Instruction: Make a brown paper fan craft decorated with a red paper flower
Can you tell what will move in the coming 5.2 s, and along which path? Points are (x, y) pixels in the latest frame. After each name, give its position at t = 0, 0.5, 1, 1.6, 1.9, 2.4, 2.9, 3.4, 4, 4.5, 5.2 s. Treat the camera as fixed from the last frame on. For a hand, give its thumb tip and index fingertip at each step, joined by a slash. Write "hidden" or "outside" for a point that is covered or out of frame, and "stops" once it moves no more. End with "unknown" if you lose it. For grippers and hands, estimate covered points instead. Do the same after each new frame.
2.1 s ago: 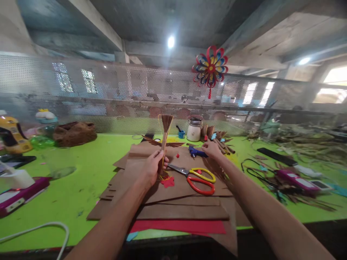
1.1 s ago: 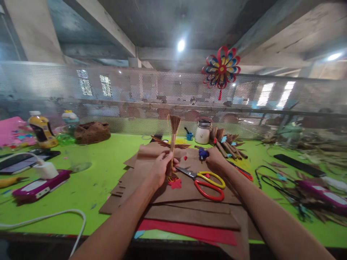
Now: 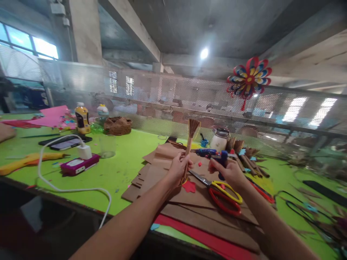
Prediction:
brown pleated paper fan: (189, 144) (192, 145) (192, 145) (193, 146) (194, 146) (194, 146) (194, 146) (189, 148) (184, 149) (177, 143) (186, 143)
blue hot glue gun: (213, 154) (214, 154) (214, 154) (213, 155) (215, 154) (213, 155) (212, 156) (221, 151) (222, 157) (224, 166) (224, 166)
red paper flower: (189, 187) (189, 187) (189, 187) (189, 187) (189, 187) (189, 187) (189, 187) (189, 187) (189, 187) (192, 186) (206, 160)
left hand: (191, 155)/(190, 156) (194, 157)/(192, 158) (194, 157)/(192, 158) (195, 158)/(192, 160) (195, 158)/(193, 161) (193, 158)/(192, 159) (193, 158)/(192, 162) (190, 157)/(189, 161) (186, 155)/(186, 158) (180, 149)/(179, 152) (186, 155)/(186, 158)
right hand: (212, 161)/(211, 168) (212, 161)/(212, 168) (212, 161)/(216, 170) (211, 161)/(215, 170) (214, 161)/(217, 170) (211, 162)/(215, 169) (211, 162)/(213, 168) (218, 158)/(218, 162) (222, 164)/(222, 160) (196, 186)/(197, 185) (207, 164)/(207, 159)

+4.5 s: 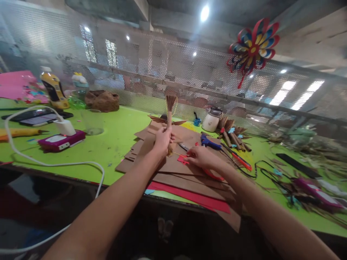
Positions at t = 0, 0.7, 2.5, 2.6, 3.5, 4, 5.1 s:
brown pleated paper fan: (169, 120) (178, 120) (197, 123) (197, 123) (196, 123) (195, 124) (190, 124)
red paper flower: (183, 160) (199, 135) (196, 128) (196, 129) (195, 130) (194, 131) (188, 131)
left hand: (171, 126)/(171, 130) (178, 132)/(177, 135) (191, 136)/(192, 140) unknown
right hand: (187, 159)/(187, 159) (199, 140)/(198, 135) (195, 135)/(192, 139) (195, 135)/(193, 139) (194, 136)/(192, 142) (193, 136)/(193, 143) (192, 147)/(189, 131)

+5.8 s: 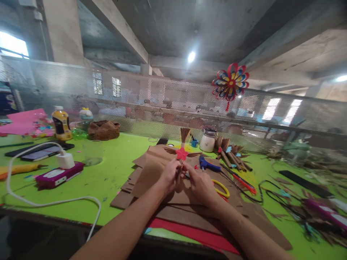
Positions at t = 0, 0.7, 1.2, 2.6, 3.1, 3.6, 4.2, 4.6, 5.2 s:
brown pleated paper fan: (183, 147) (170, 142) (173, 141) (184, 143) (186, 145) (204, 153) (196, 146) (195, 145) (196, 154)
red paper flower: (182, 154) (170, 148) (173, 147) (185, 150) (186, 154) (197, 164) (192, 155) (190, 155) (192, 165)
left hand: (183, 167)/(183, 165) (173, 159)/(172, 155) (176, 159)/(174, 157) (189, 160)/(188, 161) (190, 163)/(190, 164) (197, 172)/(197, 174) (192, 164)/(190, 169) (191, 163)/(191, 168) (191, 168)/(188, 168)
right hand: (187, 181)/(184, 164) (181, 190)/(178, 192) (180, 191)/(177, 193) (184, 177)/(182, 181) (203, 161)/(200, 166) (221, 137)/(217, 140) (212, 156)/(209, 153) (201, 163)/(200, 160) (224, 149)/(223, 147)

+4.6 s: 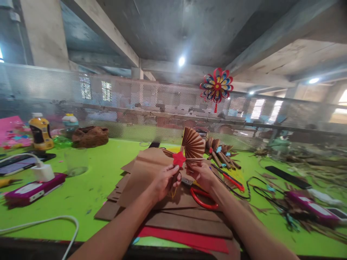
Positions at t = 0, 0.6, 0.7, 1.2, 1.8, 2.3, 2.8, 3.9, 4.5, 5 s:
brown pleated paper fan: (183, 149) (185, 157) (188, 158) (190, 156) (183, 151) (176, 150) (180, 149) (173, 147) (160, 150) (158, 150)
red paper flower: (179, 159) (182, 168) (180, 162) (180, 162) (178, 161) (177, 160) (180, 157) (174, 153) (161, 152) (159, 151)
left hand: (180, 167)/(180, 171) (181, 172)/(179, 172) (180, 174)/(178, 172) (180, 173)/(180, 171) (184, 172)/(184, 177) (179, 166)/(177, 169) (177, 164)/(181, 170) (176, 161)/(177, 162) (166, 157)/(168, 157) (163, 157)/(163, 158)
right hand: (190, 166)/(189, 163) (212, 150)/(210, 148) (208, 150)/(206, 151) (208, 149)/(208, 155) (190, 166)/(190, 162) (202, 155)/(198, 156) (198, 156)/(196, 161) (172, 178)/(172, 183) (172, 182)/(173, 189) (166, 193)/(170, 203)

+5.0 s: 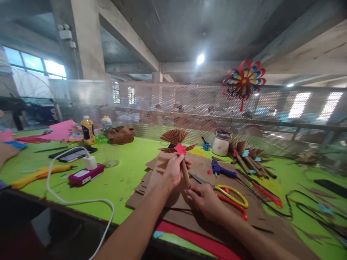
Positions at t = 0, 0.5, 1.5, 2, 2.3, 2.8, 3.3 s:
brown pleated paper fan: (179, 148) (180, 148) (182, 147) (183, 146) (190, 149) (188, 150) (185, 148)
red paper flower: (181, 149) (181, 148) (182, 147) (181, 146) (189, 151) (188, 152) (185, 150)
left hand: (184, 156)/(185, 156) (186, 155)/(184, 157) (190, 154)/(193, 156) (191, 155)/(199, 155) (198, 161)/(205, 159) (197, 160)/(200, 165) (193, 157)/(192, 159)
right hand: (188, 191)/(192, 202) (188, 197)/(190, 206) (191, 188)/(193, 199) (198, 179)/(194, 178) (195, 179)/(192, 181) (194, 199)/(194, 202) (206, 208)/(210, 212)

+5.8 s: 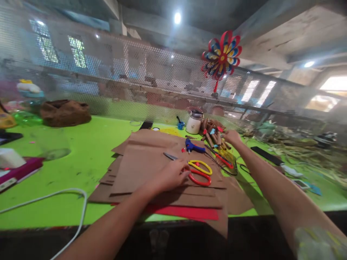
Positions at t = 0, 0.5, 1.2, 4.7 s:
left hand: (190, 173)/(191, 175) (184, 170)/(182, 175) (157, 133)/(156, 131) (165, 154)/(168, 153)

